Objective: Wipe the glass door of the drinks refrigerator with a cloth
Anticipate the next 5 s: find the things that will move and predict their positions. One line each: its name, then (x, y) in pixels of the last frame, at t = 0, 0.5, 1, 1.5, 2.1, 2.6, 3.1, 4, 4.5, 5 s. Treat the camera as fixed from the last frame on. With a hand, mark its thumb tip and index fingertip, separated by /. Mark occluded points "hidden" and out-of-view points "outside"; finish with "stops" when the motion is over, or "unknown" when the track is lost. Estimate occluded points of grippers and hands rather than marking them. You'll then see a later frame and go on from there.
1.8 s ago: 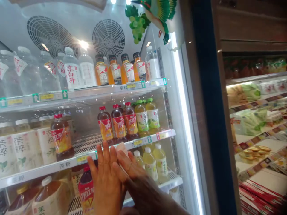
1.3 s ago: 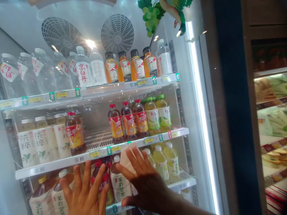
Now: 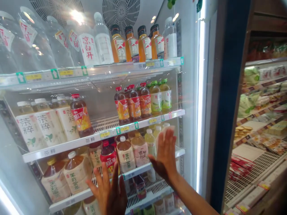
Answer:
folded white cloth: (164, 139) (166, 148) (159, 137) (140, 94) (74, 107) (121, 51) (170, 60) (154, 81) (117, 65) (92, 107)
left hand: (118, 177)/(117, 165) (132, 168)/(125, 159) (132, 169)/(126, 160) (98, 144)/(90, 125) (59, 126)/(41, 99) (83, 116)/(73, 90) (143, 101)/(146, 76) (139, 103)/(143, 76) (82, 120)/(75, 93) (62, 140)/(46, 116)
right hand: (146, 156)/(160, 137) (158, 164)/(164, 142) (157, 163)/(155, 139) (128, 136)/(129, 103) (87, 135)/(65, 105) (117, 98)/(110, 61) (160, 99)/(162, 60) (157, 111)/(149, 81) (112, 115)/(104, 75) (95, 139)/(81, 113)

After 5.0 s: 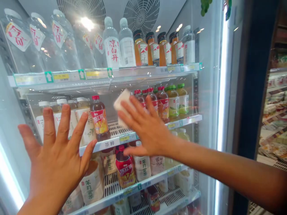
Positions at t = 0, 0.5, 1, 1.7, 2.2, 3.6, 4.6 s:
folded white cloth: (124, 107) (157, 138) (218, 117) (191, 142) (196, 207) outside outside
left hand: (94, 142)/(88, 114) (134, 154)/(137, 134) (175, 150)/(178, 131) (170, 176)/(172, 159) outside/(165, 212) outside outside
right hand: (124, 142)/(116, 113) (156, 167)/(155, 134) (194, 142)/(209, 119) (187, 172)/(186, 144) outside/(180, 195) outside outside

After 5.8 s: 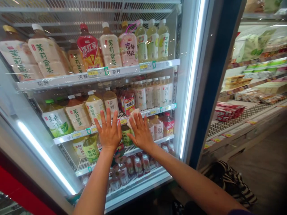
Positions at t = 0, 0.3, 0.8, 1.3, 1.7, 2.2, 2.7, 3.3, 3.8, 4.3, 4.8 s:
folded white cloth: (135, 118) (138, 100) (134, 106) (134, 115) (135, 128) (136, 128) (141, 128) (156, 123) (163, 118) (165, 121) (165, 123)
left hand: (120, 123)/(116, 111) (120, 123)/(116, 111) (120, 123)/(116, 111) (120, 123)/(116, 111) (120, 123)/(116, 111) (120, 124)/(116, 111) (119, 124)/(116, 111) (129, 126)/(131, 112) (150, 113)/(157, 99) stops
right hand: (127, 133)/(130, 119) (127, 119)/(133, 102) (126, 123)/(131, 107) (126, 131)/(131, 115) (128, 140)/(131, 126) (127, 140)/(131, 125) (134, 139)/(137, 125) (147, 130)/(155, 114) (152, 125)/(162, 111) (153, 127)/(163, 114) (153, 128)/(164, 115)

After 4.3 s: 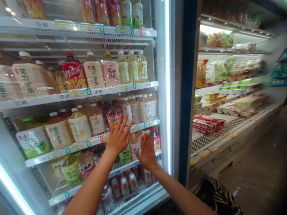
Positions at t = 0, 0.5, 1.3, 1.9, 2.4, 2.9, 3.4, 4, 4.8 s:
folded white cloth: (145, 139) (145, 141) (150, 112) (142, 131) (142, 131) (143, 124) (135, 126) (107, 150) (92, 130)
left hand: (130, 132)/(134, 119) (130, 132)/(133, 119) (130, 132)/(134, 119) (130, 132)/(134, 120) (130, 133)/(134, 120) (130, 133)/(133, 120) (119, 136)/(120, 122) (84, 146)/(79, 133) (80, 151)/(72, 139)
right hand: (135, 145)/(142, 132) (135, 146)/(143, 133) (138, 123)/(149, 111) (134, 141)/(140, 128) (132, 144)/(138, 130) (133, 143)/(139, 130) (126, 139)/(132, 125) (103, 163)/(100, 146) (91, 161)/(85, 140)

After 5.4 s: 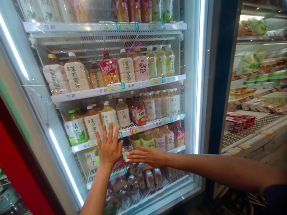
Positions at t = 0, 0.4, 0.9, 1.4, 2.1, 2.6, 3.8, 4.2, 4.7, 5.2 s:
folded white cloth: (128, 156) (129, 137) (130, 144) (131, 150) (106, 125) (100, 111) (118, 101) (121, 102) (108, 132) (106, 140)
left hand: (121, 140)/(118, 127) (120, 139)/(119, 127) (121, 139)/(119, 128) (120, 139)/(119, 127) (124, 148)/(107, 131) (120, 119)/(107, 105) (136, 119)/(134, 100) (139, 121)/(136, 102) (125, 142)/(120, 128) (124, 150)/(120, 136)
right hand: (139, 168)/(128, 159) (136, 154)/(128, 139) (136, 158)/(128, 145) (141, 160)/(130, 149) (112, 146)/(105, 130) (133, 125)/(130, 107) (147, 114)/(145, 96) (148, 113)/(146, 95) (139, 141)/(143, 128) (139, 151)/(138, 136)

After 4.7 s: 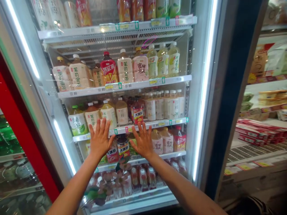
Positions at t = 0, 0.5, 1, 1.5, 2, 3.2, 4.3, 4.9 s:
folded white cloth: (100, 128) (99, 134) (104, 133) (104, 142) (100, 149) (103, 140) (94, 149) hidden
left hand: (115, 138)/(111, 125) (115, 145)/(111, 133) (121, 147)/(117, 133) (119, 153)/(116, 140) (113, 158)/(111, 145) (117, 152)/(117, 139) (108, 160)/(102, 147) (109, 167)/(109, 154)
right hand: (130, 140)/(132, 128) (129, 149)/(129, 135) stops

